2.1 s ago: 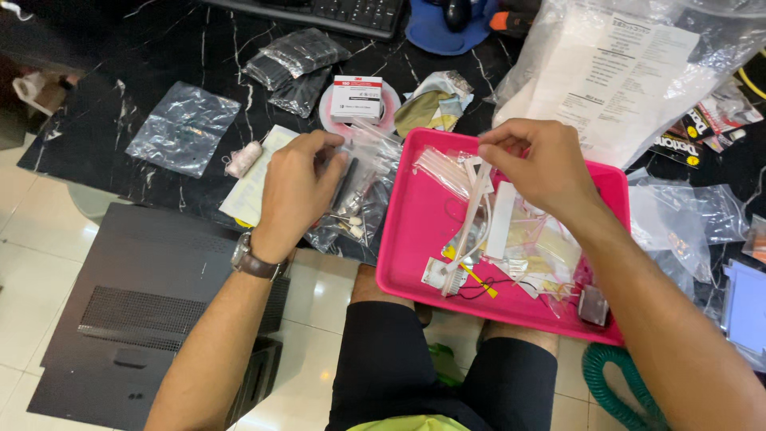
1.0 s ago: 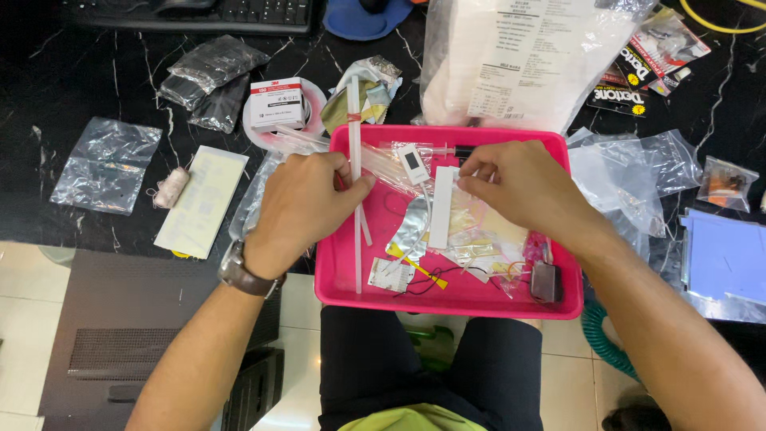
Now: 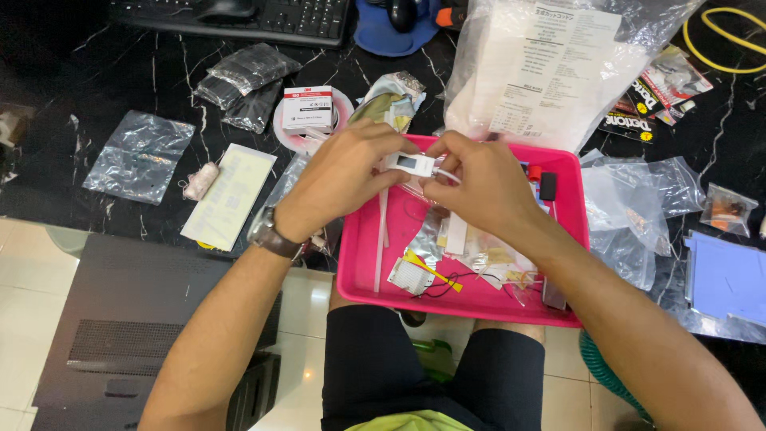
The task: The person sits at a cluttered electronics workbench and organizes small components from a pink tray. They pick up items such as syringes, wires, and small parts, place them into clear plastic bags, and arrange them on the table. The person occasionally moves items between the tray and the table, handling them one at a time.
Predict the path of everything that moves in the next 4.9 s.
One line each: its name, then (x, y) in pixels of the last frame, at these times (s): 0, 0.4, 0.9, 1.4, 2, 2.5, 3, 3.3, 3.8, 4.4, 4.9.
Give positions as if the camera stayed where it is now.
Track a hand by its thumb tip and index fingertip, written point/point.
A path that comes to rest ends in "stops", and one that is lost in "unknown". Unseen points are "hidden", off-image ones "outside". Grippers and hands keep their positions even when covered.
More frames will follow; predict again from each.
white USB tester with short cable: (410, 163) (404, 148) (553, 123) outside outside hidden hidden hidden hidden hidden hidden
left hand: (404, 177)/(413, 154) (404, 164)/(410, 136) (552, 142)/(584, 104) outside unknown
right hand: (424, 187)/(429, 159) (489, 176)/(488, 160) (639, 193)/(624, 178) outside outside unknown

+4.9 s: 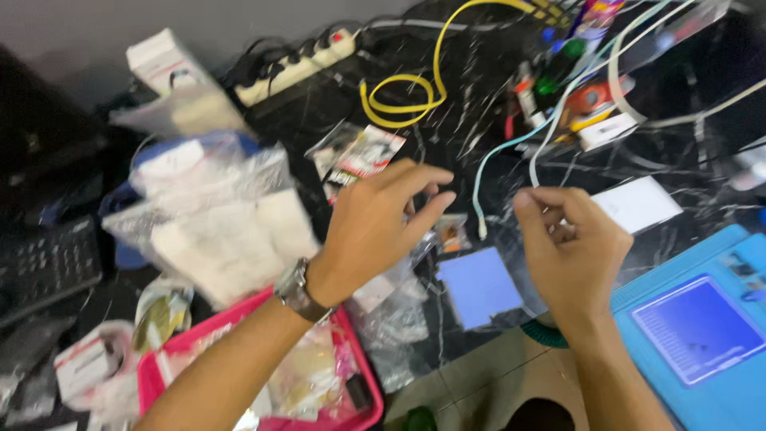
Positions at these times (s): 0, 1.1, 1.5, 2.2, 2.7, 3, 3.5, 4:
clear syringe with capped needle: hidden hidden hidden (247, 285) (260, 287) (267, 281) stops
clear packet of pale pink sticks: hidden (236, 322) (208, 332) (201, 340) (190, 342) stops
left hand: (447, 198)/(449, 184) (236, 303)/(239, 295) (198, 334)/(203, 322) (199, 321)/(198, 315) (299, 380)/(290, 355) (268, 340)/(264, 345) (276, 355)/(275, 356) (282, 366)/(277, 364)
right hand: (526, 192)/(525, 202) (288, 283)/(284, 274) (250, 297)/(257, 291) (273, 287)/(263, 281) (287, 291)/(280, 284) (289, 287)/(283, 280) stops

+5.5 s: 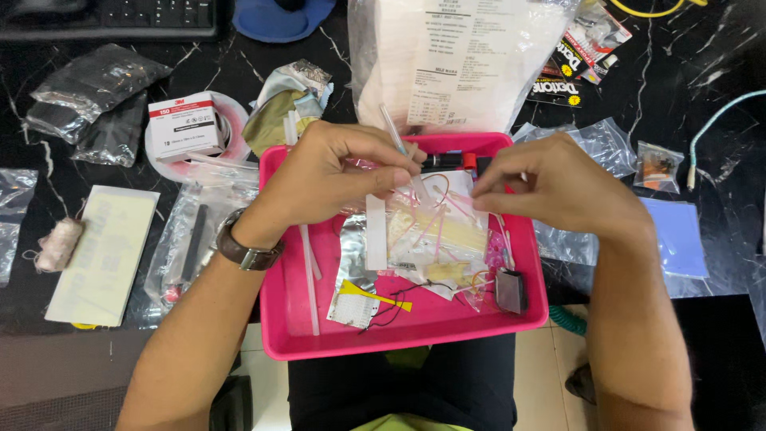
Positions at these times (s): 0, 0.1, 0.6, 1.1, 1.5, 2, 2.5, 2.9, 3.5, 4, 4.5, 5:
clear syringe with capped needle: (405, 156) (418, 181) (448, 195) (440, 191) (436, 191) (436, 199) (437, 198) (440, 197) (434, 192) (351, 170) (276, 223) (285, 218)
clear syringe with capped needle: hidden hidden hidden hidden hidden hidden hidden (510, 254) (452, 207) (387, 186) (263, 179) (300, 184)
left hand: (408, 179)/(417, 172) (416, 201)/(428, 191) (447, 205)/(457, 204) (442, 197)/(451, 196) (437, 197)/(445, 193) (435, 200)/(447, 195) (436, 214)/(443, 207) (440, 215)/(444, 209) (440, 189)/(452, 177) (373, 200)/(372, 180) (246, 208)/(240, 182) (285, 213)/(277, 185)
right hand: (475, 208)/(474, 200) (499, 228)/(498, 224) (509, 273)/(512, 254) (520, 270)/(518, 262) (515, 273)/(516, 259) (516, 272)/(524, 262) (502, 274)/(527, 259) (504, 229)/(509, 230) (468, 183)/(460, 170) (393, 173)/(391, 159) (261, 176)/(259, 160) (283, 187)/(287, 162)

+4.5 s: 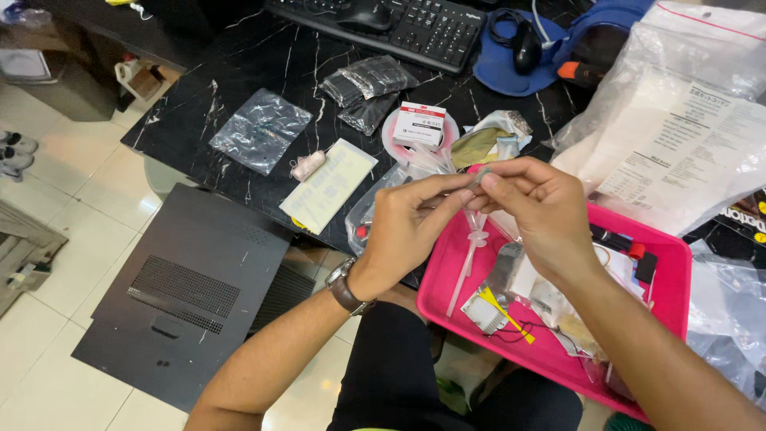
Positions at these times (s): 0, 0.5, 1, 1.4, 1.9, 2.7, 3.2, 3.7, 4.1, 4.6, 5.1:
bundle of translucent glue sticks with red band: (467, 257) (467, 257) (467, 257) (467, 257) (467, 257) (467, 257) (467, 257) (467, 257) (467, 257) (467, 257) (472, 226)
clear syringe with capped needle: (478, 215) (490, 215) (513, 219) (509, 221) (501, 219) (333, 124) (301, 135) (295, 150) stops
clear syringe with capped needle: (480, 182) (506, 197) (528, 208) (528, 225) (535, 204) (343, 120) (316, 128) (315, 142) stops
left hand: (469, 195)/(476, 176) (502, 209)/(504, 189) (526, 211)/(532, 188) (521, 213)/(523, 172) (523, 224)/(519, 201) (340, 142)/(332, 123) (312, 141)/(309, 132) (292, 144)/(293, 135) (273, 141)/(273, 125) (437, 194)/(446, 180) (490, 203)/(460, 200)
right hand: (483, 179)/(481, 168) (494, 193)/(501, 178) (531, 203)/(530, 196) (541, 213)/(537, 200) (532, 206)/(546, 180) (385, 151)/(399, 127) (328, 132)/(315, 124) (330, 135)/(326, 132) (337, 130)/(332, 125) (497, 177)/(494, 163) (596, 238)/(593, 229)

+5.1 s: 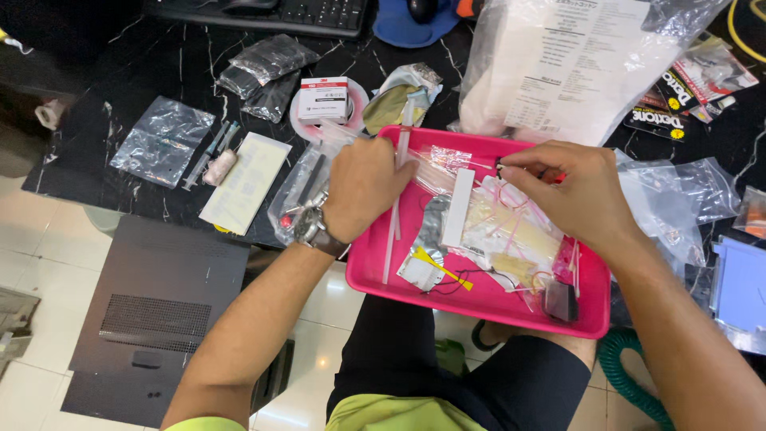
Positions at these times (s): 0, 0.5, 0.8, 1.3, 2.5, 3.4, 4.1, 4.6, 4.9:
bundle of translucent glue sticks with red band: (397, 189) (393, 167) (364, 144) (355, 145) (446, 183) (473, 207) (488, 210) stops
flat white rectangular bar: (457, 207) (458, 209) (460, 210) (386, 239) (386, 239) (415, 213) (684, 223) outside outside
clear packet of pale pink sticks: (431, 171) (431, 171) (431, 171) (413, 168) hidden (447, 179) (447, 179) (447, 179) hidden
left hand: (410, 162)/(383, 165) (401, 141)/(385, 161) (370, 125)/(372, 137) (360, 128)/(366, 133) (458, 174)/(452, 122) (431, 195)/(426, 167) (672, 196)/(688, 162) outside outside
right hand: (508, 171)/(504, 163) (447, 183)/(473, 173) (450, 191)/(461, 169) (435, 183)/(431, 175) (457, 142)/(459, 136) (475, 170)/(481, 153) (667, 226)/(743, 160) outside outside

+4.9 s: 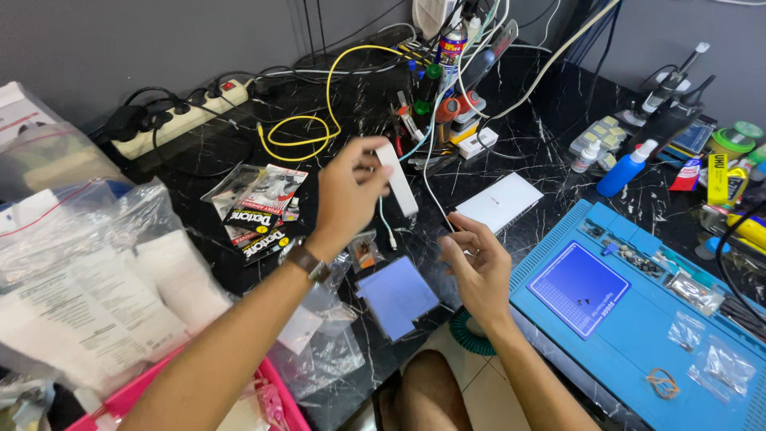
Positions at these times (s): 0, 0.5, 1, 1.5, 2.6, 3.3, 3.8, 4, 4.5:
flat white rectangular bar: (396, 178) (424, 116) (428, 120) (429, 126) (424, 134) (379, 152) hidden hidden hidden
left hand: (388, 171)/(384, 141) (422, 109)/(433, 95) (422, 108)/(434, 105) (425, 125)/(423, 120) (422, 134)/(423, 115) (164, 322)/(154, 286) outside outside/(137, 429) outside
right hand: (446, 242)/(453, 214) (457, 232)/(459, 212) (464, 230)/(462, 218) (469, 231)/(466, 219) (445, 216)/(445, 201) (269, 269)/(264, 253) (213, 356)/(199, 345) (230, 390)/(223, 384) (229, 391)/(219, 387)

